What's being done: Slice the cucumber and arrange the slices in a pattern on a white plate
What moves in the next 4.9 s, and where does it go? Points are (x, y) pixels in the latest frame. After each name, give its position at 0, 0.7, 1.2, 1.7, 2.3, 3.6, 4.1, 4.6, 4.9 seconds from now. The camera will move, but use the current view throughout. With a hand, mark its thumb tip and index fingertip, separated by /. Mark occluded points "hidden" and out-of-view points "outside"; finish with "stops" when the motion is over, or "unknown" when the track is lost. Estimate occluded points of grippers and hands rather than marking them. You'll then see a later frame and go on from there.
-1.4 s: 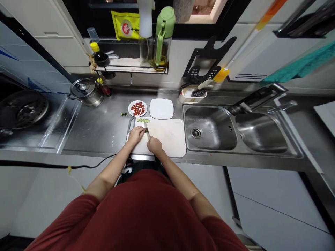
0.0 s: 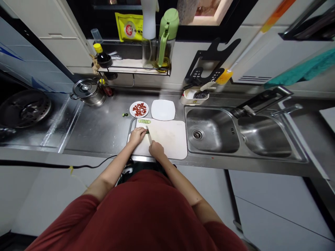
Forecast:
long green cucumber: (140, 133) (141, 134) (140, 135) (140, 134) (139, 136) (138, 137) (139, 137) (134, 142) (134, 142)
left hand: (145, 132)/(148, 131) (145, 132)/(148, 131) (145, 132)/(148, 131) (145, 132)/(148, 131) (145, 132)/(148, 132) (145, 132)/(148, 131) (145, 132)/(146, 130) (143, 129)/(144, 128) (134, 122)/(135, 121)
right hand: (152, 146)/(152, 145) (152, 145)/(151, 144) (153, 148)/(152, 148) (152, 146)/(152, 145) (153, 147)/(152, 146) (153, 148)/(153, 147) (154, 150)/(153, 149) (155, 153)/(154, 152) (155, 152)/(154, 152)

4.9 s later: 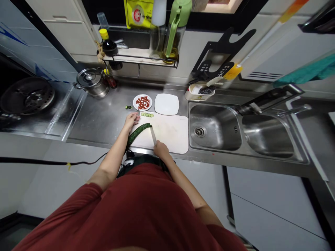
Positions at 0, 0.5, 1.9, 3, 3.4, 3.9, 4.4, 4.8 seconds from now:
kitchen knife with black handle: (154, 137) (160, 133) (166, 136) stops
thin cucumber slice: hidden (156, 126) (155, 128) (153, 116) stops
left hand: (137, 114)/(138, 114) (142, 117)/(142, 116) (155, 128)/(156, 126) (152, 117)/(153, 114) (151, 116)/(153, 114) (151, 116)/(154, 115) (151, 115)/(153, 114) (144, 115)/(144, 114)
right hand: (157, 146)/(156, 145) (165, 142)/(164, 139) (171, 141)/(172, 133) (175, 144)/(176, 136) stops

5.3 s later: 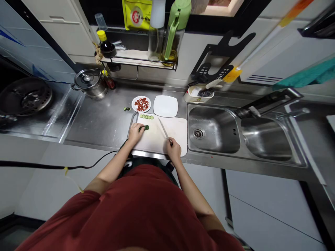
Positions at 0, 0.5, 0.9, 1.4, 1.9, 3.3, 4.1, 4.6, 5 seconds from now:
kitchen knife with black handle: (165, 132) (158, 132) (152, 130) (152, 131) (152, 133) (150, 133) stops
right hand: (169, 140)/(168, 139) (159, 139)/(158, 139) (154, 138)/(154, 138) (153, 138)/(153, 138) (154, 142)/(153, 142) (153, 141)/(152, 141) (152, 140)/(151, 139) stops

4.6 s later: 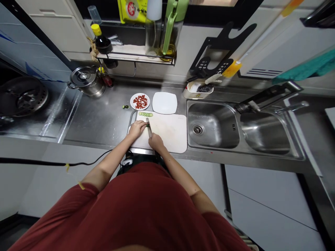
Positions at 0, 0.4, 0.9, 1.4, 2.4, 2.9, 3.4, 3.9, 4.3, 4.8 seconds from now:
kitchen knife with black handle: (150, 130) (149, 129) (149, 131) (148, 128) (149, 129) (149, 131) (149, 129) (151, 136) (159, 134) (160, 135)
right hand: (152, 138)/(151, 137) (151, 137)/(150, 136) (152, 140)/(151, 139) (150, 136)/(150, 135) (151, 138)/(151, 137) (152, 140)/(151, 140) (151, 138)/(151, 137) (155, 145)/(154, 145) (166, 142)/(164, 137) (167, 141)/(167, 132)

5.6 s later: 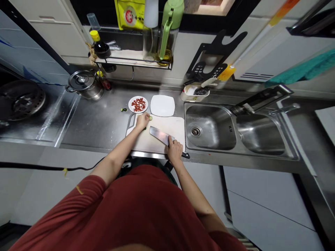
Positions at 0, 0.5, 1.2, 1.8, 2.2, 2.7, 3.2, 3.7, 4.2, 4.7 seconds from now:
kitchen knife with black handle: (163, 137) (164, 137) (166, 135) (166, 135) (167, 135) (168, 134) (166, 134) (169, 134) (171, 135) (166, 134)
long green cucumber: hidden hidden (134, 134) (114, 128) stops
left hand: (148, 118)/(150, 116) (149, 117)/(151, 117) (138, 139)/(135, 131) (118, 122)/(113, 119) (116, 120)/(110, 116) (118, 120)/(111, 116) (136, 129)/(133, 121) (146, 122)/(147, 118) (150, 119)/(153, 116) (145, 123)/(146, 121)
right hand: (169, 145)/(170, 136) (170, 146)/(171, 137) (171, 143)/(173, 135) (171, 143)/(173, 136) (172, 143)/(174, 136) (172, 143)/(174, 136) (171, 142)/(173, 135) (172, 141)/(174, 137) (174, 142)/(177, 138) (170, 141)/(171, 137)

